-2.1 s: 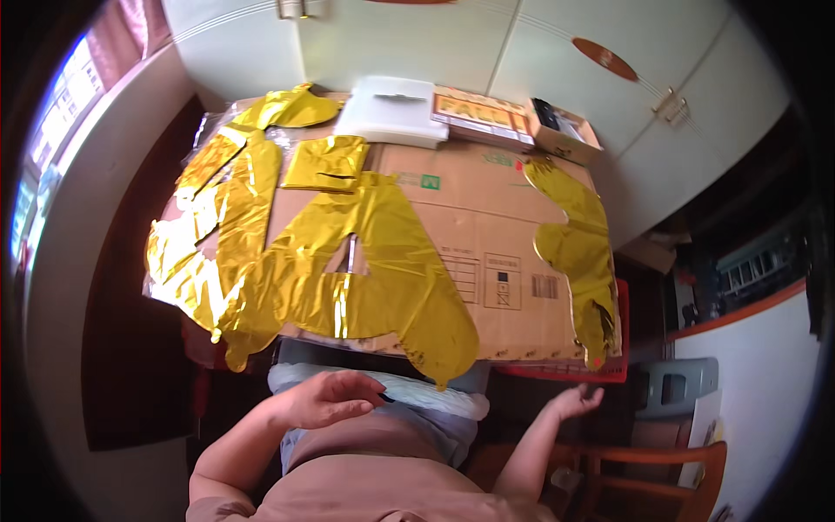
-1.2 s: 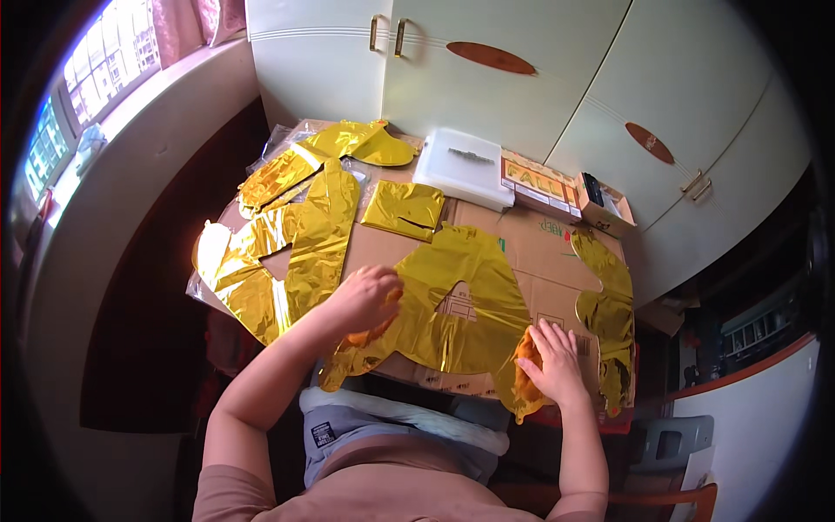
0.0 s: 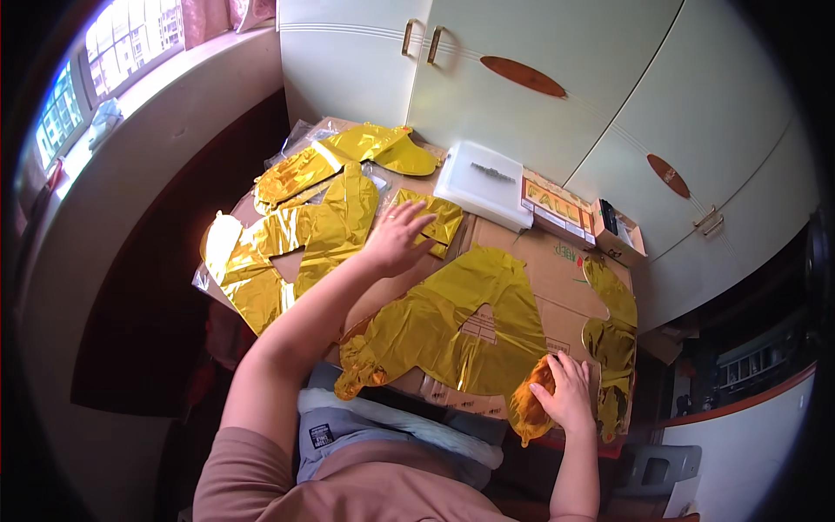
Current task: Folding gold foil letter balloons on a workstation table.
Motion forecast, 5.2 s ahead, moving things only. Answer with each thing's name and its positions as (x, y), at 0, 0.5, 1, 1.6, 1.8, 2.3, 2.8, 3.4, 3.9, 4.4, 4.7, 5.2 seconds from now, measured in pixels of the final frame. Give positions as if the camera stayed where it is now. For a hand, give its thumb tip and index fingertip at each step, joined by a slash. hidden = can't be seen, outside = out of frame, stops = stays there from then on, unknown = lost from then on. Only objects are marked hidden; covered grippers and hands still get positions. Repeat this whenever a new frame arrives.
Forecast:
gold foil letter L balloon: (350, 146) (350, 146) (350, 146) (348, 155) (345, 155) (346, 159) (353, 155) (363, 157) (473, 73) (482, 93) (393, 114) (357, 165)
left hand: (433, 242)/(432, 214) (253, 319)/(223, 300) (249, 315)/(218, 300) (293, 209)/(288, 202) (285, 203)/(283, 202) (289, 193)/(283, 189) (292, 170)/(298, 163) (294, 181)/(299, 163) (294, 193)/(298, 177) (283, 212)/(285, 205) (281, 211)/(284, 206) (272, 222)/(276, 213)
right hand: (535, 388)/(554, 358) (524, 384)/(538, 354) (527, 360)/(539, 336) (373, 179)/(372, 177) (338, 169)/(337, 168) (376, 148)/(377, 146) (307, 177)/(306, 176) (321, 138)/(326, 143) (507, 31)/(505, 31) (446, 44)/(450, 64) (309, 121)/(314, 121) (294, 182)/(295, 182)

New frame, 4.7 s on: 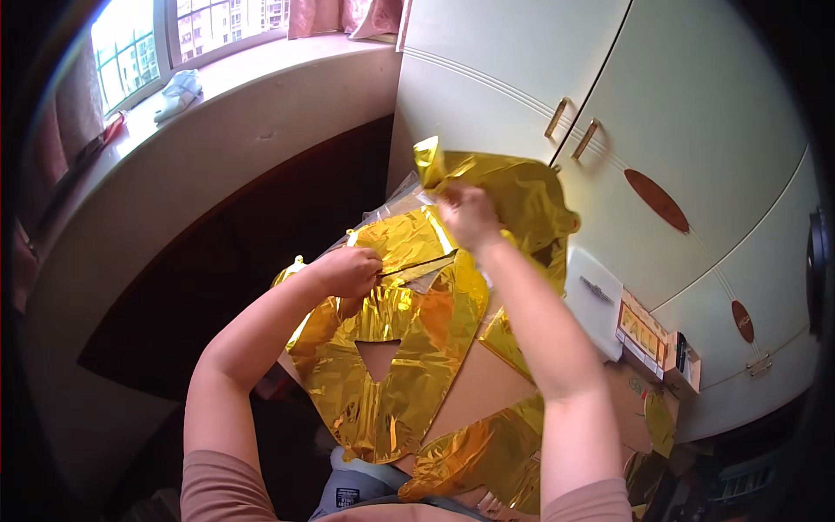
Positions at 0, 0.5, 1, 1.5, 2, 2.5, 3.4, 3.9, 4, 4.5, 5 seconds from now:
gold foil letter L balloon: (511, 196) (454, 236) (454, 234) (457, 234) (461, 234) (521, 184) (703, 319) (541, 481) (539, 485) (537, 460) (546, 445)
left hand: (371, 279)/(374, 273) (357, 286)/(363, 277) (362, 270)/(361, 270) (365, 262)/(362, 257) (395, 234)/(394, 229) (389, 268)/(395, 243) (543, 344)/(547, 384) (553, 407)/(553, 429) (553, 426)/(544, 435) (544, 444)/(548, 436) (537, 450)/(538, 429)
right hand: (433, 194)/(437, 195) (392, 249)/(391, 248) (396, 252)/(391, 249) (396, 250)/(398, 251) (387, 244)/(396, 240) (554, 143)/(557, 158) (723, 341)/(717, 326) outside outside outside/(576, 508) (603, 444)/(619, 448)

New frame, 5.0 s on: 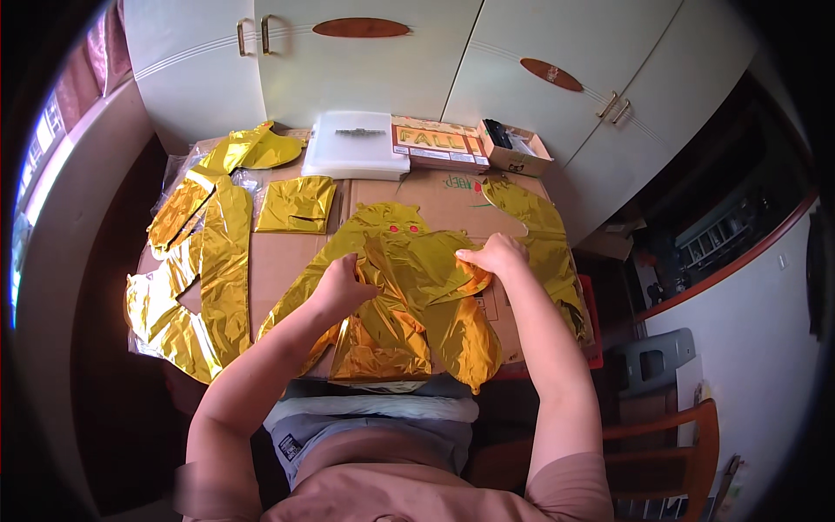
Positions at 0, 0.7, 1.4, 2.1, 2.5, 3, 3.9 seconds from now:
gold foil letter L balloon: (398, 284) (392, 281) (388, 268) (394, 265) (393, 256) (390, 257) (384, 266)
left hand: (374, 290)/(366, 272) (382, 271)/(370, 255) (374, 256)/(362, 255) (369, 251)/(357, 253) (362, 233)/(351, 229) (354, 234)/(339, 219) (294, 334)/(294, 317)
right hand: (466, 253)/(493, 249) (475, 237)/(476, 227) (480, 233)/(478, 231) (475, 230)/(475, 231) (477, 214)/(480, 217) (472, 211)/(475, 212) (470, 211)/(469, 209)

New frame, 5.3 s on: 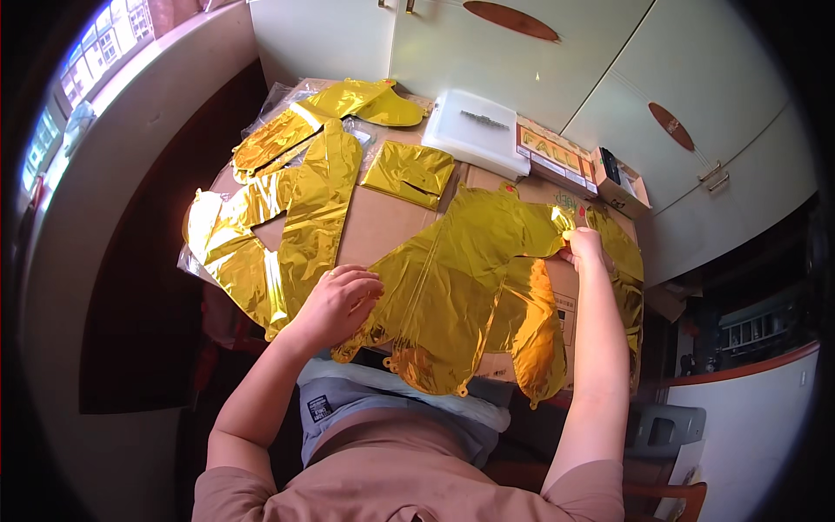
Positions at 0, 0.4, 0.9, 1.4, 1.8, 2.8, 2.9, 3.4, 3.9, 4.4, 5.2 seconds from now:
gold foil letter L balloon: (463, 264) (471, 269) (481, 267) (488, 265) (492, 267) (491, 264) (489, 264) (495, 264) (503, 258) stops
left hand: (373, 299)/(380, 286) (390, 314)/(396, 300) (435, 320)/(434, 278) (428, 321)/(432, 291) (429, 318)/(431, 292) (470, 276)/(473, 248) (483, 251)/(485, 221) (490, 242)/(488, 209) stops
right hand: (565, 232)/(564, 231) (573, 239)/(572, 234) (573, 242)/(572, 239) (582, 248)/(581, 244) (587, 252)/(587, 251) (580, 246)/(580, 244) (578, 246)/(577, 243) (574, 246)/(573, 246) (585, 249)/(594, 240) (547, 284)/(549, 268) (582, 337)/(589, 328)

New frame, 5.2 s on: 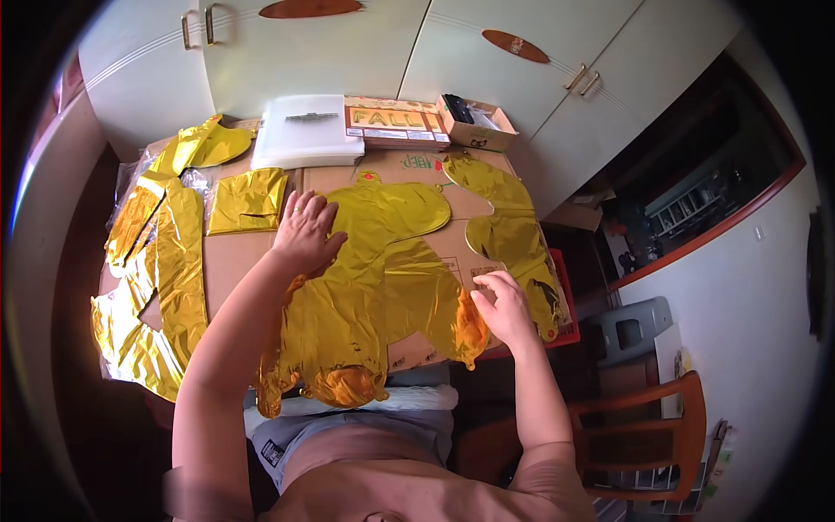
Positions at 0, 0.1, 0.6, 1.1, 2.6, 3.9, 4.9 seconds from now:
gold foil letter F balloon: (509, 235) (509, 235) (506, 229) (512, 224) (569, 213) (580, 235) (420, 272)
left hand: (342, 236)/(331, 205) (342, 236)/(331, 205) (350, 225)/(343, 192) (457, 248)/(462, 234) (494, 249)/(497, 237) (521, 237)/(524, 244) (358, 233)/(390, 227)
right hand: (477, 291)/(481, 279) (494, 281)/(498, 273) (493, 242)/(514, 232) (489, 249)/(489, 246) (623, 182)/(621, 181) (625, 204)/(616, 195) (499, 272)/(495, 276)

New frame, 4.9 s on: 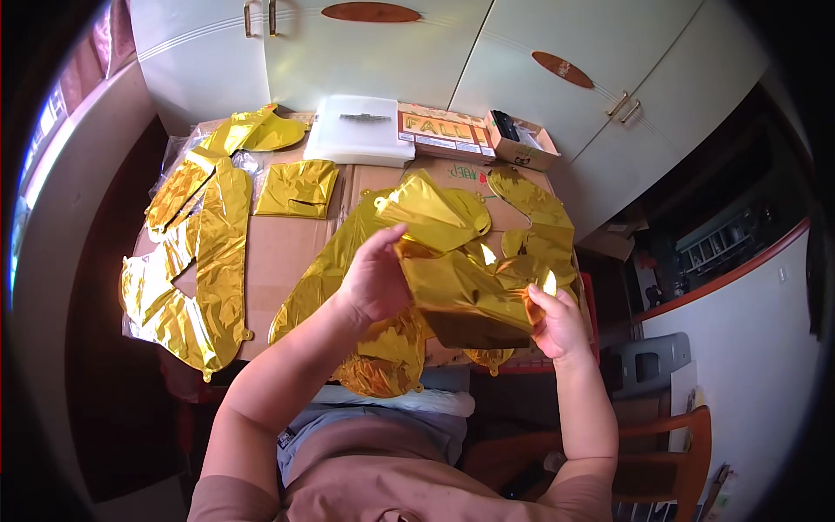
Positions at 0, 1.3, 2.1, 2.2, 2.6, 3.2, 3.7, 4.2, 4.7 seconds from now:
gold foil letter F balloon: (459, 271) (372, 291) (378, 297) (380, 309) (439, 298) (505, 311) (485, 309) (428, 296) (426, 293)
left hand: (405, 228)/(435, 227) (336, 212)/(382, 214) (320, 246)/(357, 238) (347, 273)/(376, 259) (354, 308)/(403, 311) (445, 363)/(452, 366) (436, 353)/(451, 352) (405, 332)/(430, 337) (408, 326)/(440, 329)
right hand: (532, 282)/(528, 285) (439, 274)/(399, 256) (478, 230)/(429, 243) (478, 242)/(443, 235) (501, 247)/(503, 214) (565, 250)/(562, 238) (560, 190)/(551, 172) (467, 232)/(483, 247) (457, 332)/(448, 343)

